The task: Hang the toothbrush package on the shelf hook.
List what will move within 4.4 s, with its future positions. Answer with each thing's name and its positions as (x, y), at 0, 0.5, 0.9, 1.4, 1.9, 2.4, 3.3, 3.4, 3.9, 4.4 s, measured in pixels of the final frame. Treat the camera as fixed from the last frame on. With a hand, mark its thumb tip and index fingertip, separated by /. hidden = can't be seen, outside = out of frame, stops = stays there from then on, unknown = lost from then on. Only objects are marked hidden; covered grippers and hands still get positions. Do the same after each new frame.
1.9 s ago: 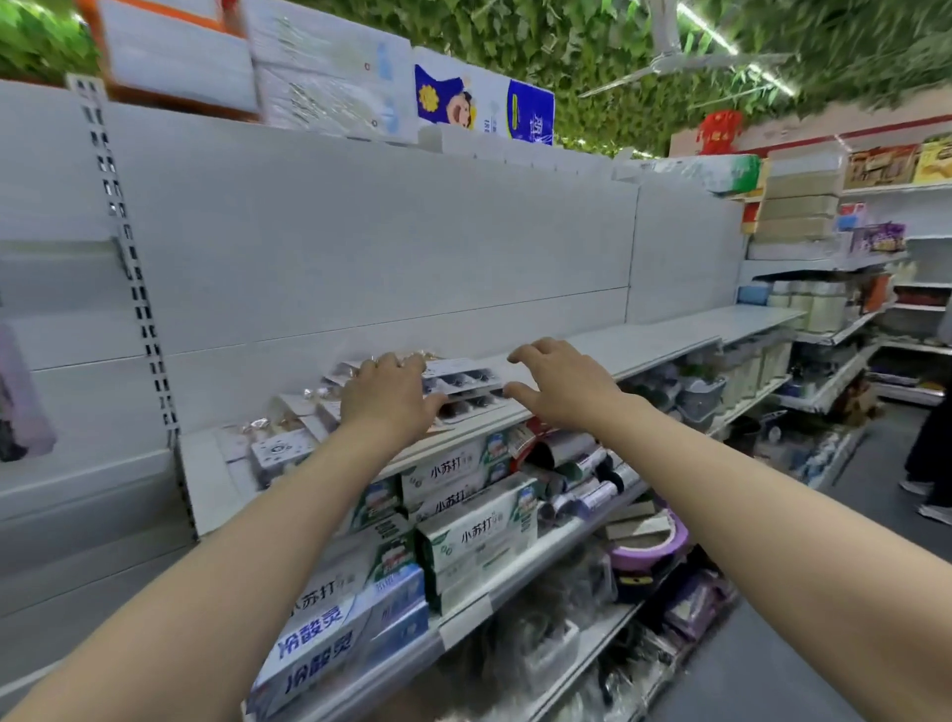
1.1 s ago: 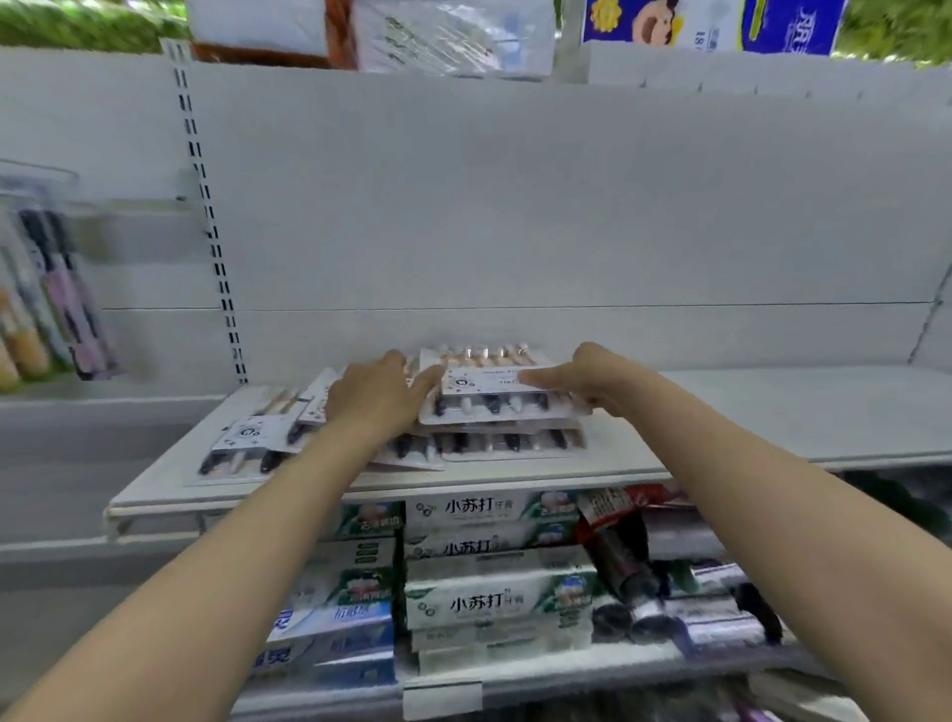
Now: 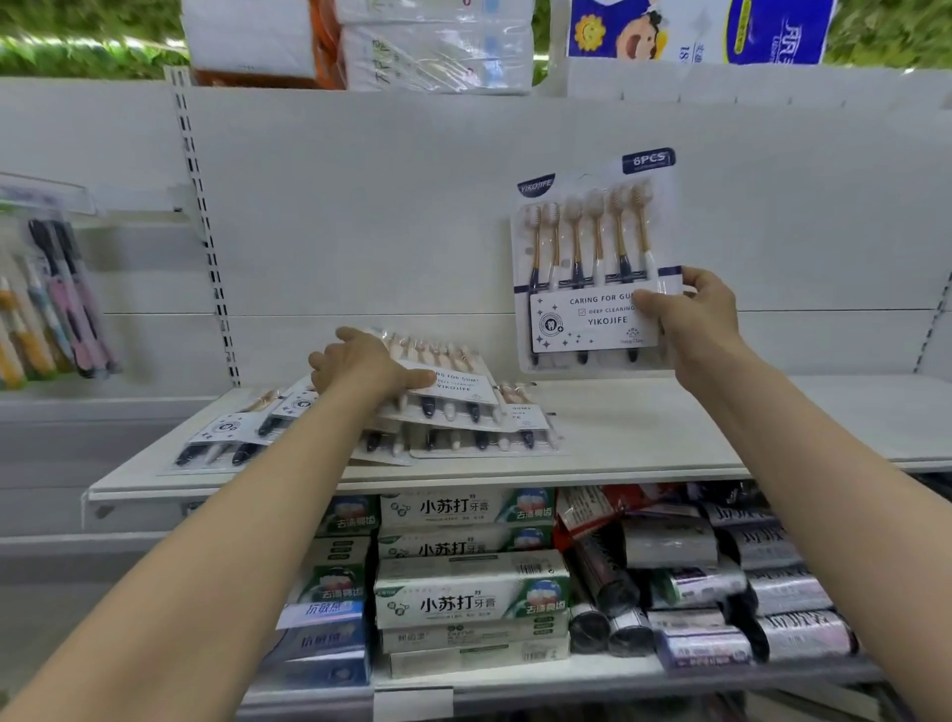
white six-pack toothbrush package: (598, 265) (529, 235) (245, 249) outside outside outside outside outside outside outside
white six-pack toothbrush package: (439, 380) (369, 336) outside outside outside outside hidden hidden outside outside
left hand: (434, 371)/(337, 332) (361, 364)/(302, 337) (10, 400)/outside outside outside outside unknown
right hand: (634, 298)/(660, 275) (568, 282)/(597, 257) (314, 300)/(351, 264) outside outside outside outside outside outside outside

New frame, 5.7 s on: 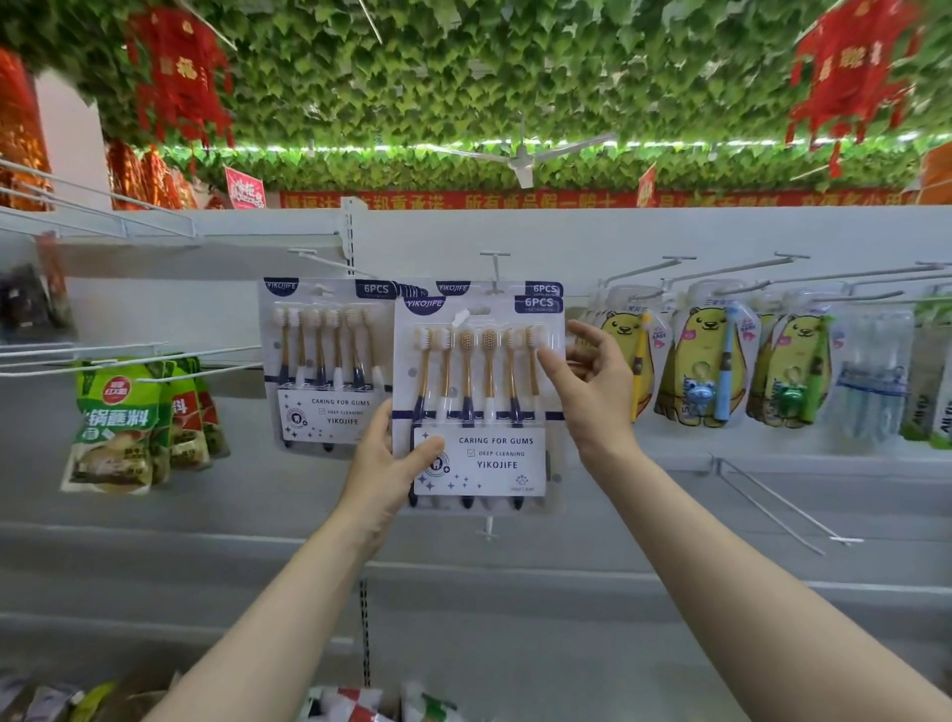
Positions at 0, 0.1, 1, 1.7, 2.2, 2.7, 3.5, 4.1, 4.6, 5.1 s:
white six-pack toothbrush package: (478, 399) (486, 390) (495, 371) (492, 368) stops
left hand: (445, 440)/(417, 395) (453, 427)/(419, 383) (472, 397)/(433, 364) (473, 399)/(431, 369) (540, 448)/(505, 378) (914, 610)/(841, 513) outside outside outside outside
right hand: (541, 343)/(568, 323) (548, 333)/(574, 312) (545, 314)/(567, 300) (552, 326)/(571, 312) (660, 419)/(661, 370) outside outside outside outside outside

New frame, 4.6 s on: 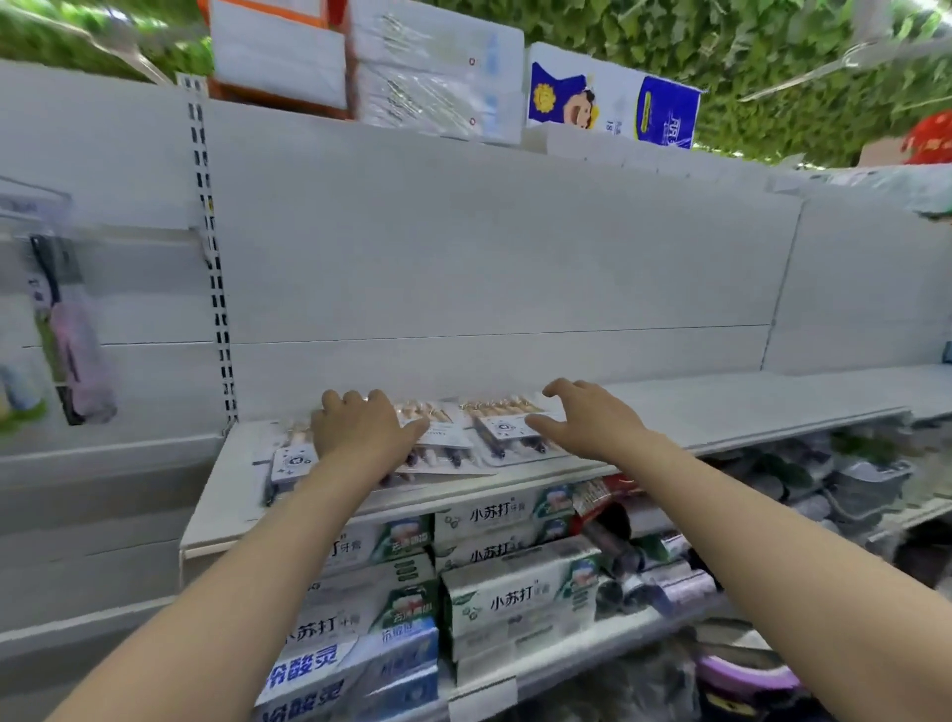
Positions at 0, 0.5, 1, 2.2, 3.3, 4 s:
white six-pack toothbrush package: (509, 427) (514, 427) (518, 421) (459, 302) outside hidden
white six-pack toothbrush package: (424, 436) (412, 438) (418, 436) (287, 382) hidden hidden
left hand: (426, 418)/(375, 411) (431, 424)/(340, 413) (435, 427)/(332, 385) (267, 429)/(186, 415) unknown
right hand: (528, 414)/(547, 386) (521, 429)/(554, 408) (520, 416)/(556, 380) (489, 334)/(511, 295) outside unknown

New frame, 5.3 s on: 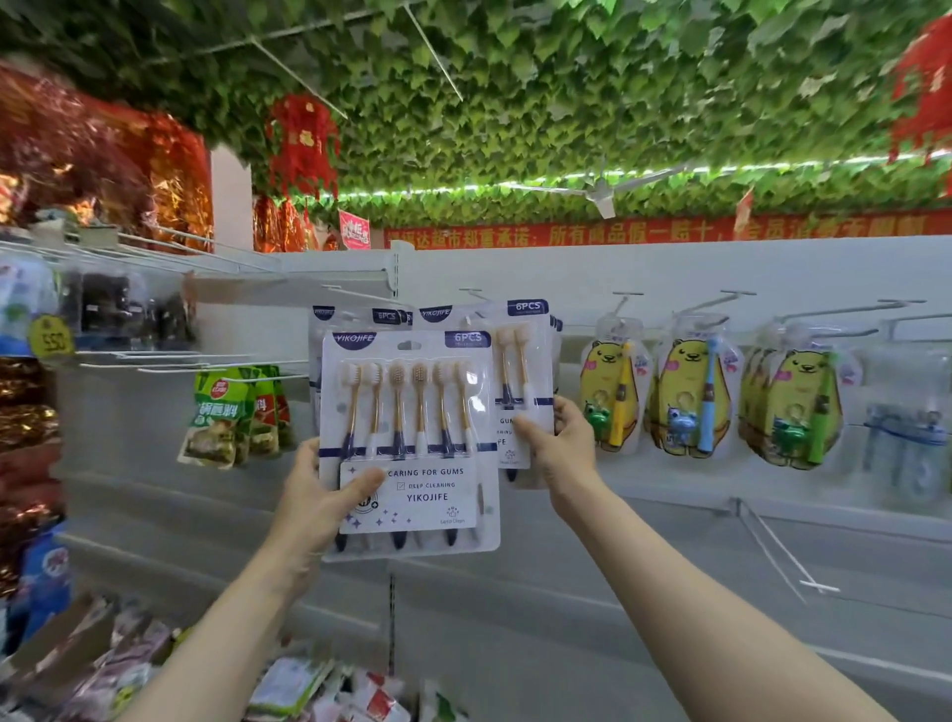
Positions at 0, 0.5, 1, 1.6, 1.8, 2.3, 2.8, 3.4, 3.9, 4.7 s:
white six-pack toothbrush package: (409, 442) (398, 436) (423, 430) (473, 393) stops
left hand: (387, 477)/(353, 442) (372, 466)/(347, 431) (397, 454)/(372, 420) (448, 407)/(423, 379) (451, 401)/(428, 378) (454, 405)/(415, 376) (451, 413)/(415, 388) (473, 527)/(461, 458) outside/(867, 613) outside
right hand: (517, 418)/(534, 403) (504, 417)/(522, 403) (532, 403)/(552, 396) (503, 381)/(547, 337) (501, 375)/(545, 331) (503, 386)/(543, 339) (505, 403)/(541, 356) (598, 531)/(608, 471) outside outside

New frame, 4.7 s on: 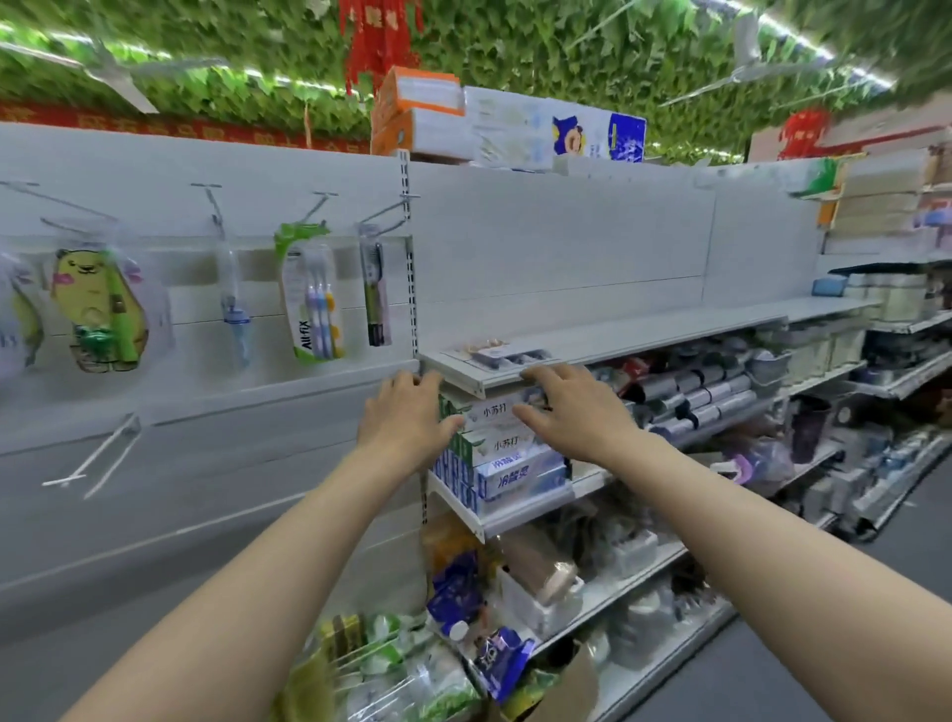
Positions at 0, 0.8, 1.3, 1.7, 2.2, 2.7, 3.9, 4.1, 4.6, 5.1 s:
white six-pack toothbrush package: (500, 356) (500, 356) (500, 356) (506, 350) (510, 321) (450, 319) outside outside outside outside
left hand: (464, 417)/(438, 376) (503, 345)/(477, 337) (492, 348)/(466, 373) (498, 347)/(478, 371) (475, 362)/(419, 350) (426, 400)/(354, 396) outside outside outside outside
right hand: (511, 402)/(524, 365) (537, 332)/(536, 320) (522, 334)/(546, 348) (527, 345)/(528, 345) (536, 326)/(533, 302) (494, 343)/(491, 313) outside outside outside outside

